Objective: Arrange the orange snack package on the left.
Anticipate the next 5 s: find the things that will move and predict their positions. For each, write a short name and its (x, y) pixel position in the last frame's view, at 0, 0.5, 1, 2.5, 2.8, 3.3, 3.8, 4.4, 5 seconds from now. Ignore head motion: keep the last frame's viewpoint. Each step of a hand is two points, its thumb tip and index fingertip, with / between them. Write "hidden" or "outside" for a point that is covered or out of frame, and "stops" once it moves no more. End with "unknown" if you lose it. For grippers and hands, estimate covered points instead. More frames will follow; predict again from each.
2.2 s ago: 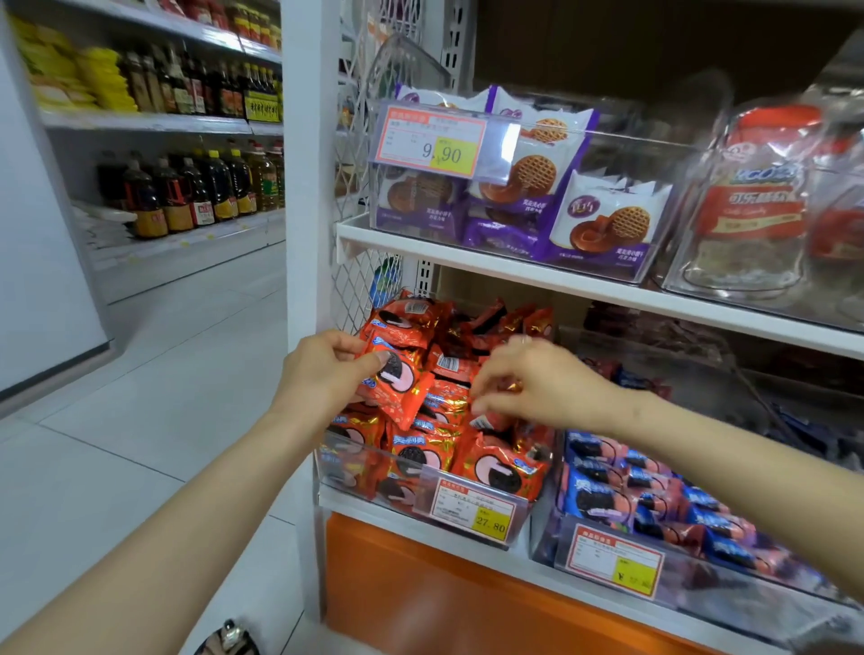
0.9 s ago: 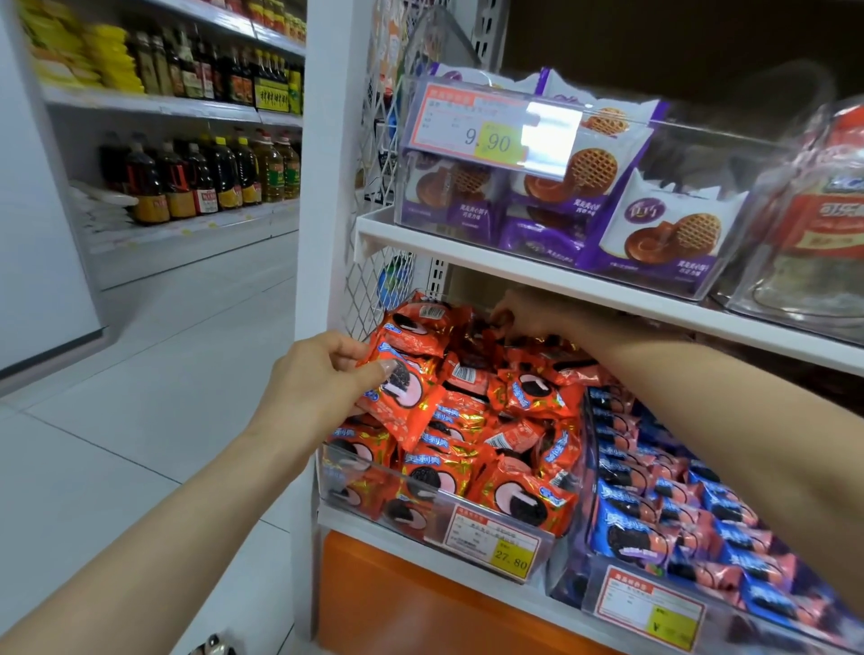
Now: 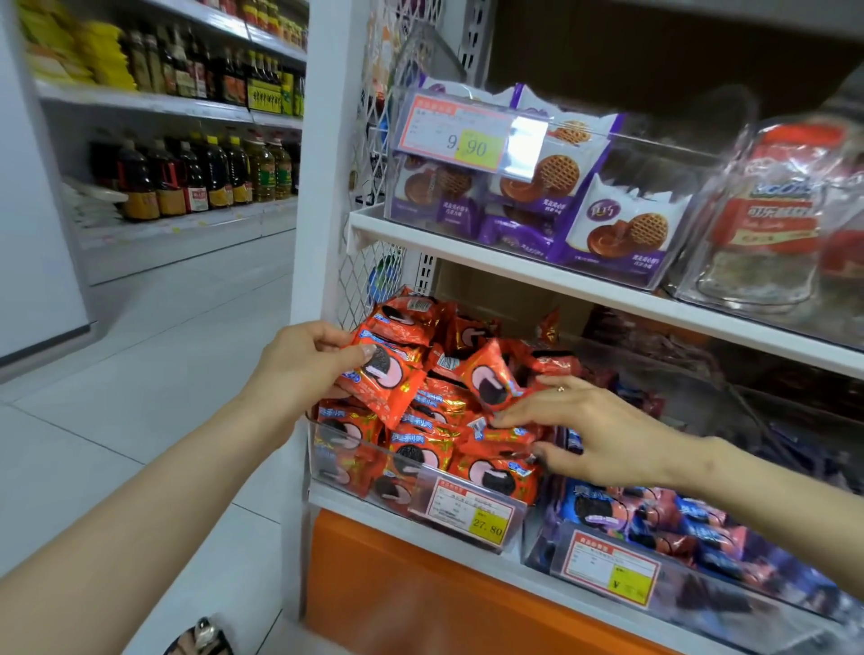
orange cookie packet: (385, 374) (384, 375) (376, 375) (350, 404) (368, 416) (377, 415) (384, 416) (384, 422) (405, 411)
orange cookie packet: hidden hidden hidden (433, 324) (361, 351) (372, 346) stops
orange cookie packet: hidden hidden hidden hidden hidden hidden hidden (480, 324) (550, 390)
orange cookie packet: (493, 377) (490, 415) (493, 438) (503, 434) stops
left hand: (371, 345)/(360, 345) (375, 347)/(363, 343) (365, 346)/(354, 344) (346, 363)/(336, 369) (370, 373)/(360, 379) (379, 371)/(366, 365) (388, 371)/(376, 366) (396, 377)/(381, 375) (413, 372)/(401, 374)
right hand: (529, 444)/(489, 419) (471, 370)/(455, 347) (462, 455)/(445, 432) (442, 313)/(444, 298) (359, 339)/(365, 326) (470, 310)/(474, 306) (462, 337)/(470, 329) (474, 325)/(487, 305) (556, 385)/(559, 369)

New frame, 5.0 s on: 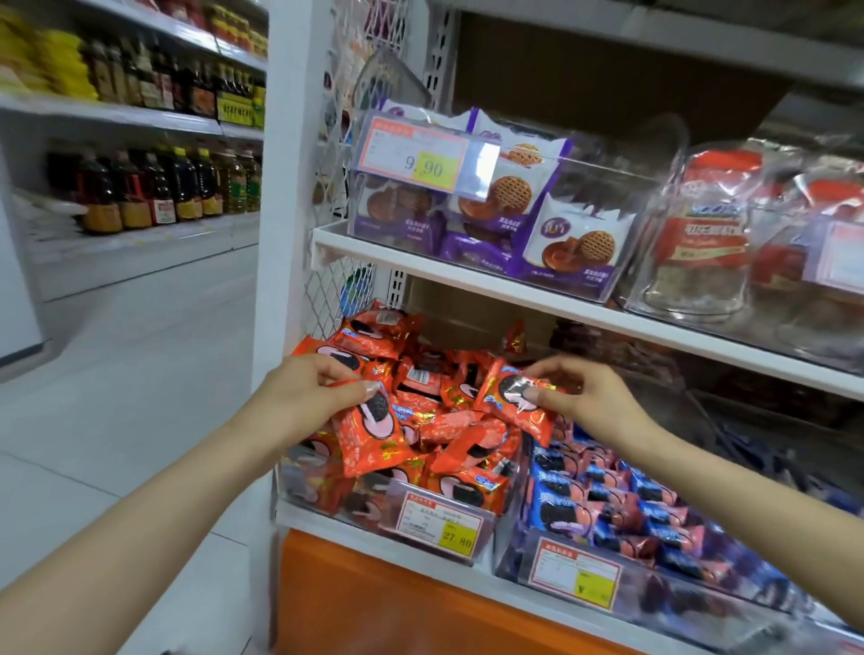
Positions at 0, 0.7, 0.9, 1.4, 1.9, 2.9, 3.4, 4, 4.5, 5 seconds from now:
orange cookie packet: (371, 425) (363, 433) (361, 434) (356, 432) (359, 432) (354, 434) (351, 433) (350, 450) (351, 442) (363, 444)
left hand: (379, 386)/(367, 389) (371, 390)/(355, 393) (371, 390)/(355, 394) (366, 390)/(352, 391) (367, 387)/(354, 389) (364, 392)/(351, 391) (360, 390)/(347, 391) (364, 407)/(350, 409) (363, 398)/(349, 401) (376, 399)/(362, 400)
right hand: (521, 395)/(523, 379) (471, 340)/(466, 328) (444, 345)/(440, 342) (432, 357)/(450, 361) (419, 384)/(423, 371) (424, 390)/(416, 376) (428, 402)/(419, 385) (425, 395)/(412, 386) (434, 369)/(425, 361) (378, 309)/(387, 302)

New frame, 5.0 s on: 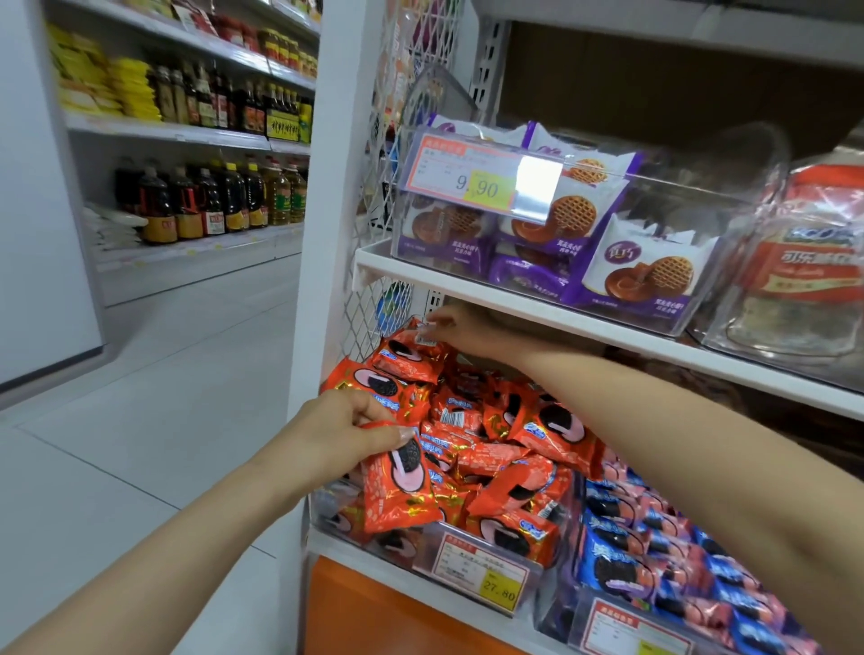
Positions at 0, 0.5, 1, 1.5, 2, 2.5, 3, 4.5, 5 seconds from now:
orange cookie packet: (400, 479) (387, 476) stops
orange cookie packet: (458, 413) (451, 413) (460, 389) (470, 377) (456, 385) (457, 386) (453, 412) (446, 412) (445, 416)
left hand: (414, 430)/(400, 430) (404, 428)/(389, 431) (400, 428)/(385, 430) (398, 425)/(384, 427) (398, 425)/(381, 426) (406, 426)/(388, 426) (399, 429)/(382, 429) stops
right hand: (417, 329)/(426, 321) (457, 424)/(454, 408) (471, 395)/(475, 389) (484, 370)/(474, 367) (471, 385)/(459, 373) (462, 379)/(465, 370) (463, 415)/(456, 400) (448, 429)/(452, 425) (442, 423)/(448, 418)

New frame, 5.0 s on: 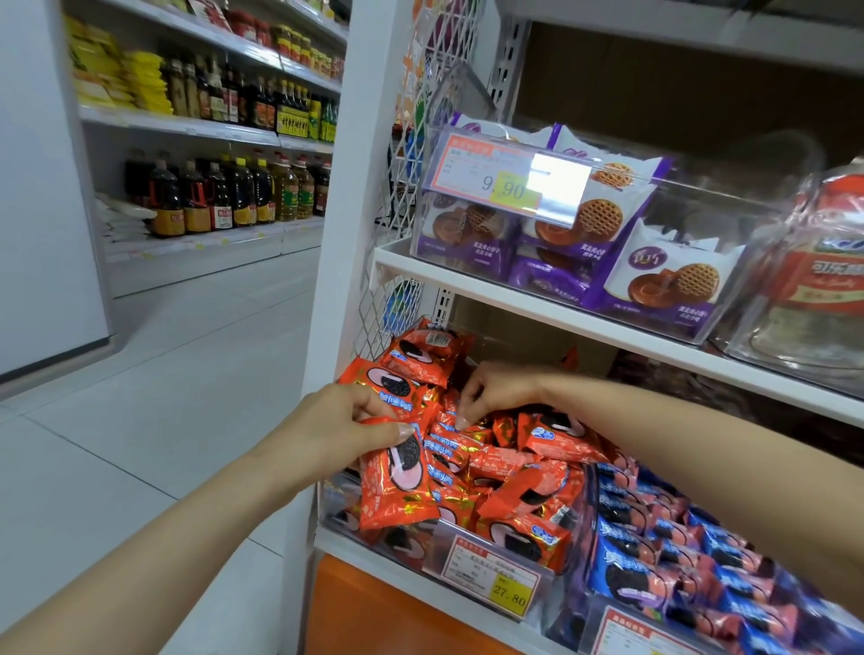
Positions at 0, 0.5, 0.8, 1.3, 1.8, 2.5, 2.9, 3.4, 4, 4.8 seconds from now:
orange cookie packet: (435, 339) (435, 339) (435, 339) (438, 327) (499, 352) (488, 360) (486, 363) (482, 363) (496, 372) (483, 371)
right hand: (452, 424)/(458, 419) (471, 436)/(469, 429) (469, 389)/(467, 383) (448, 342)/(433, 324) (508, 340)/(507, 344) (501, 370)/(494, 342) (494, 360)/(492, 341) (491, 361)/(492, 362) (508, 369)/(495, 359) (486, 365)/(483, 340)

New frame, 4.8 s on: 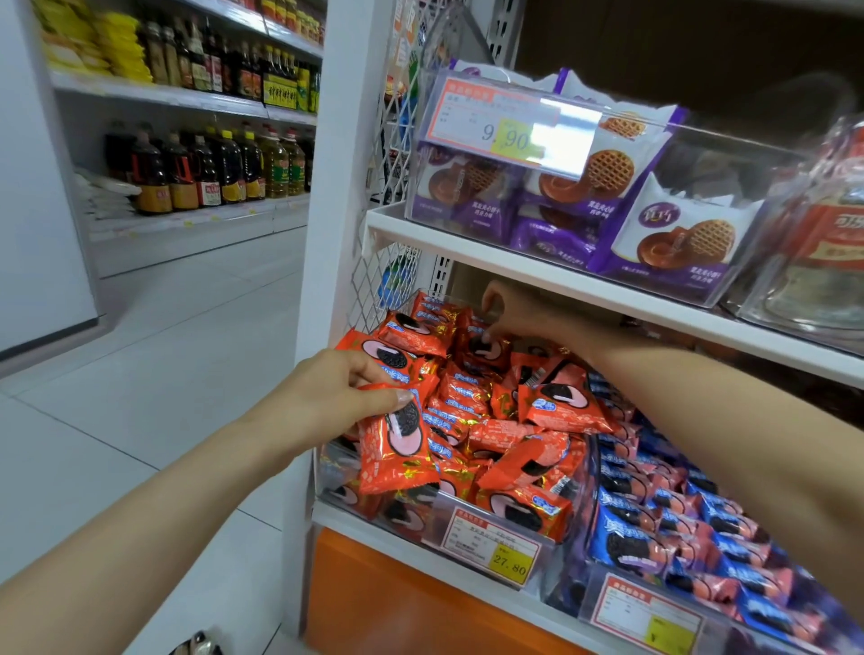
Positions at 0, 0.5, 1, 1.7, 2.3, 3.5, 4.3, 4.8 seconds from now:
orange cookie packet: (397, 439) (390, 442) (392, 448) (399, 446) (392, 448) (401, 448) (395, 445) (416, 406)
orange cookie packet: (385, 358) (385, 358) (385, 358) (385, 358) (385, 358) (489, 321) (472, 363) (471, 372)
orange cookie packet: (482, 343) (481, 350) (490, 358) hidden hidden hidden hidden hidden
orange cookie packet: (413, 334) (413, 334) (436, 348) (480, 350) (476, 349) (470, 357) hidden hidden
left hand: (413, 395)/(396, 394) (407, 397)/(392, 397) (407, 405)/(392, 404) (416, 404)/(401, 405) (408, 406)/(386, 404) (419, 405)/(403, 402) (410, 401)/(391, 400) (412, 382)/(400, 362)
right hand: (484, 339)/(481, 313) (476, 330)/(468, 333) (416, 347)/(413, 320) (477, 338)/(477, 314) (481, 349)/(452, 335) (491, 321)/(485, 309) (481, 371)/(484, 347) (478, 363)/(483, 343)

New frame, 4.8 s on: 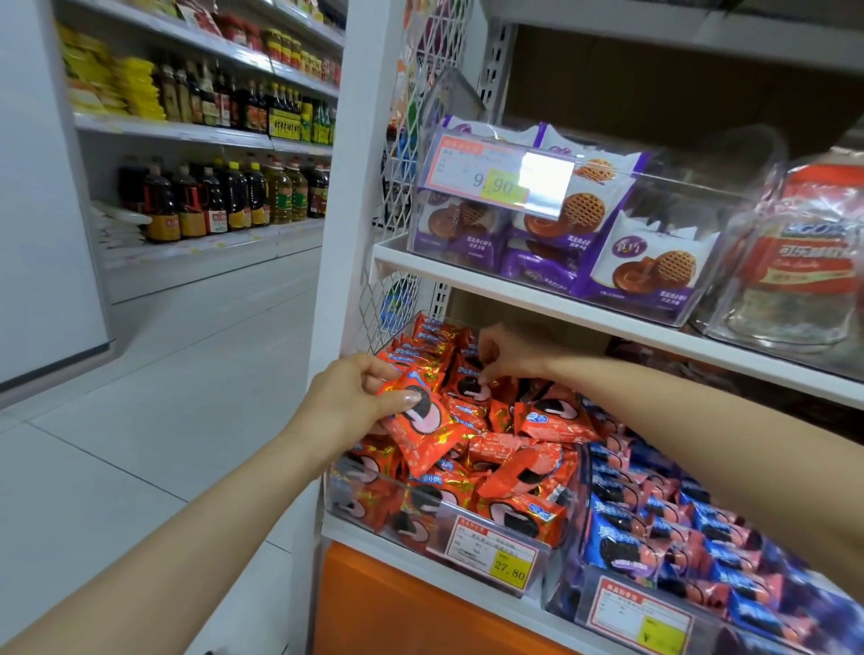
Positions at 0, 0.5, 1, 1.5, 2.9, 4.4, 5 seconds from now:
orange cookie packet: (420, 420) (465, 356) (472, 384) (469, 389) hidden hidden hidden
orange cookie packet: (553, 417) (553, 417) (553, 417) (553, 417) (553, 403) (482, 403) (488, 404)
orange cookie packet: hidden hidden hidden hidden hidden (551, 405) (534, 375)
left hand: (416, 397)/(404, 379) (452, 351)/(435, 333) (423, 357)/(433, 359) (404, 359)/(416, 360) (528, 383)/(513, 392) (481, 396)/(484, 366) (509, 354)/(517, 355)
right hand: (477, 380)/(481, 360) (459, 367)/(458, 345) (474, 389)/(466, 364) (464, 392)/(469, 357) (577, 407)/(592, 373) (556, 414)/(539, 386) (538, 377)/(535, 360)

